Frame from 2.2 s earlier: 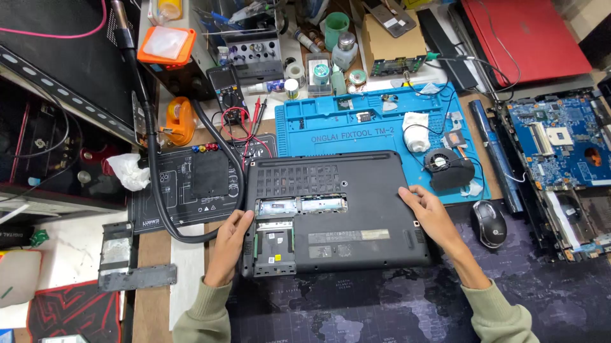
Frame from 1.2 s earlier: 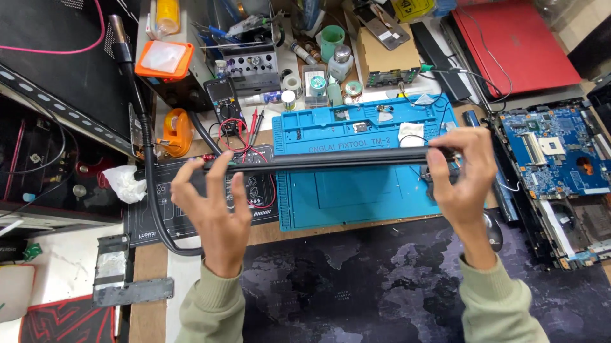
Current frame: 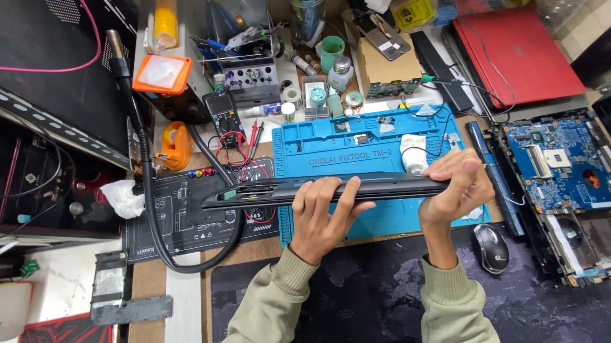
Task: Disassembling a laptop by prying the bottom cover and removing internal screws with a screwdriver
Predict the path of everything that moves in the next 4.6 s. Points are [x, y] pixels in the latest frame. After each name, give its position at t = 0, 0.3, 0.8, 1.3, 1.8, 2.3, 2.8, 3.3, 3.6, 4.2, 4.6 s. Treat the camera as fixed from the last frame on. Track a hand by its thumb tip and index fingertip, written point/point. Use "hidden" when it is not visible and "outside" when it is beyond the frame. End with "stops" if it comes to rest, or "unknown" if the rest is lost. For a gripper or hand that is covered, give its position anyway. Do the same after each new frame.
black laptop: [327, 191] [325, 190] [328, 189] [329, 191] [329, 188] [329, 170] [330, 165] stops
left hand: [371, 203]/[357, 180] [372, 205]/[358, 181] [372, 208]/[358, 183] [375, 211]/[357, 187] [359, 200]/[356, 182] [230, 178]/[237, 166] [222, 172]/[222, 160] [223, 179]/[224, 164] [227, 179]/[229, 163] [241, 180]/[240, 180] [243, 182]/[240, 178]
right hand: [475, 162]/[433, 180] [477, 164]/[435, 182] [488, 172]/[437, 184] [492, 172]/[437, 185] [489, 164]/[434, 176] [484, 134]/[437, 160] [484, 122]/[434, 145] [499, 145]/[445, 156] stops

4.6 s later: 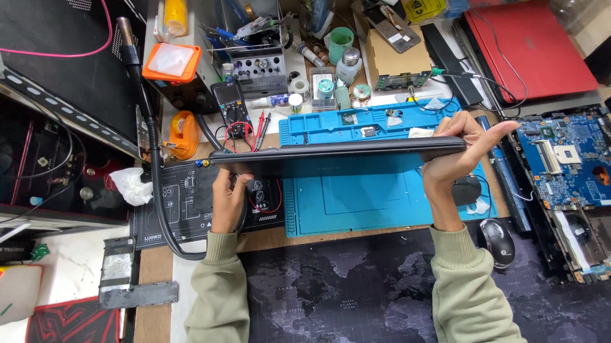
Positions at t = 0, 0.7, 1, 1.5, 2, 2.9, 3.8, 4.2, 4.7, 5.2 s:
black laptop: [338, 156] [341, 170] [341, 179] [339, 225] [336, 232] [354, 231] [343, 226] [347, 225] stops
left hand: [249, 173]/[246, 169] [263, 179]/[265, 173] [257, 181]/[264, 174] [265, 195]/[264, 181] [258, 194]/[264, 182] [265, 243]/[275, 233] [241, 208]/[259, 195] [331, 164]/[323, 161] [363, 138]/[341, 149] [365, 141]/[340, 144]
right hand: [508, 135]/[454, 148] [496, 141]/[439, 158] [443, 156]/[440, 163] [415, 196]/[403, 206] [407, 205]/[411, 205] [397, 157]/[394, 165] [387, 152]/[395, 181] [385, 154]/[388, 179] [379, 155]/[389, 183] [379, 157]/[394, 184]

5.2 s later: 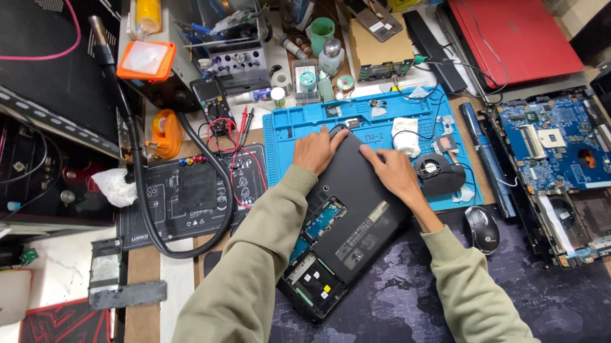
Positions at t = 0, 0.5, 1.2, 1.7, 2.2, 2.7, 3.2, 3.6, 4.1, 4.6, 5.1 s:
black laptop: [337, 219] [333, 219] [333, 221] [328, 222] [327, 229] [318, 235] [321, 232] [327, 215] [329, 213] [332, 212] [324, 229]
left hand: [348, 132]/[325, 136] [306, 159]/[291, 182] [267, 207]/[256, 218] [249, 250]/[243, 219] [270, 280]/[265, 254] [255, 285]/[255, 260] [265, 246]/[273, 239] [271, 224]/[292, 205] [284, 230]/[294, 219] [294, 244]/[289, 211] [268, 255]/[263, 223]
right hand: [363, 148]/[379, 174] [364, 150]/[381, 175] [364, 149]/[382, 176] [362, 149]/[384, 171] [359, 146]/[373, 167] [340, 152]/[351, 164] [354, 198]/[338, 172] [355, 321]/[366, 252] [356, 290]/[367, 264] [362, 296]/[370, 267] outside/[366, 281]

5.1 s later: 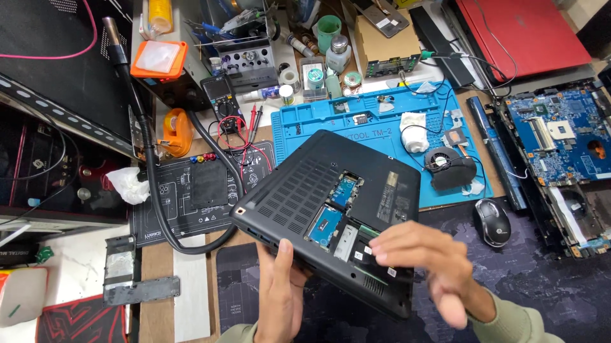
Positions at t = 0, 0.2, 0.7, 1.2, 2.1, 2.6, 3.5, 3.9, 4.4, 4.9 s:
black laptop: [337, 217] [332, 220] [331, 223] [333, 211] [323, 200] [331, 193] stops
left hand: [283, 242]/[277, 213] [285, 244]/[263, 213] [289, 252]/[269, 220] [289, 251]/[280, 223] [250, 185]/[244, 175] [262, 173]/[262, 167] [284, 185]/[263, 162] [288, 192]/[261, 165] [279, 189]/[269, 163] [266, 162]/[263, 143]
right hand: [463, 324]/[382, 264] [392, 201]/[375, 199] [364, 152]/[361, 142] [379, 133]/[394, 152] [397, 183]/[400, 183] [403, 191]/[412, 175] [397, 192]/[416, 173] [388, 202]/[409, 171] [383, 203]/[408, 164] [355, 193]/[361, 160]

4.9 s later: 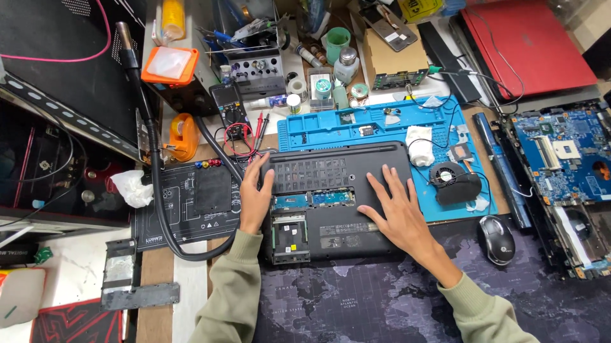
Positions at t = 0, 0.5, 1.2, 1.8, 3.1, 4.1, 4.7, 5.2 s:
black-handled screwdriver: hidden hidden hidden hidden [327, 203] [385, 158] [379, 151] [378, 151]
left hand: [271, 172]/[269, 153] [262, 159]/[266, 146] [262, 161]/[269, 150] [261, 160]/[269, 152] [265, 161]/[272, 152] [289, 148]/[292, 141] [301, 144]/[299, 143] [303, 144]/[299, 144]
right hand: [359, 208]/[366, 175] [358, 206]/[364, 177] [279, 155]/[267, 137] [238, 116]/[221, 86] [326, 202]/[320, 213] [382, 161]/[380, 150] stops

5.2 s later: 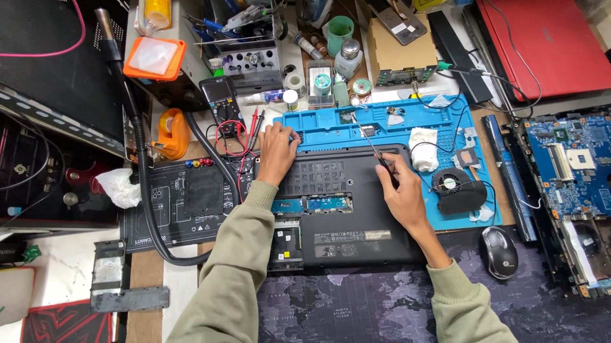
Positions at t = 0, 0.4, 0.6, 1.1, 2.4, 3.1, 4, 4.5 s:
black-handled screwdriver: [377, 155] [377, 159] [371, 169] [348, 172] [351, 174] [352, 177] [378, 162] [376, 162]
left hand: [299, 143]/[295, 142] [298, 140]/[295, 140] [305, 147]/[301, 144] [308, 149]/[306, 144] [306, 156]/[317, 154] [307, 158]/[319, 157] [272, 182]/[267, 166] [268, 173]/[271, 154]
right hand: [382, 167]/[379, 158] [380, 169]/[379, 161] [370, 175]/[372, 169] [361, 181]/[358, 175] [362, 182]/[357, 177] [361, 184]/[359, 180] [384, 167]/[382, 166] [382, 167]/[382, 164]

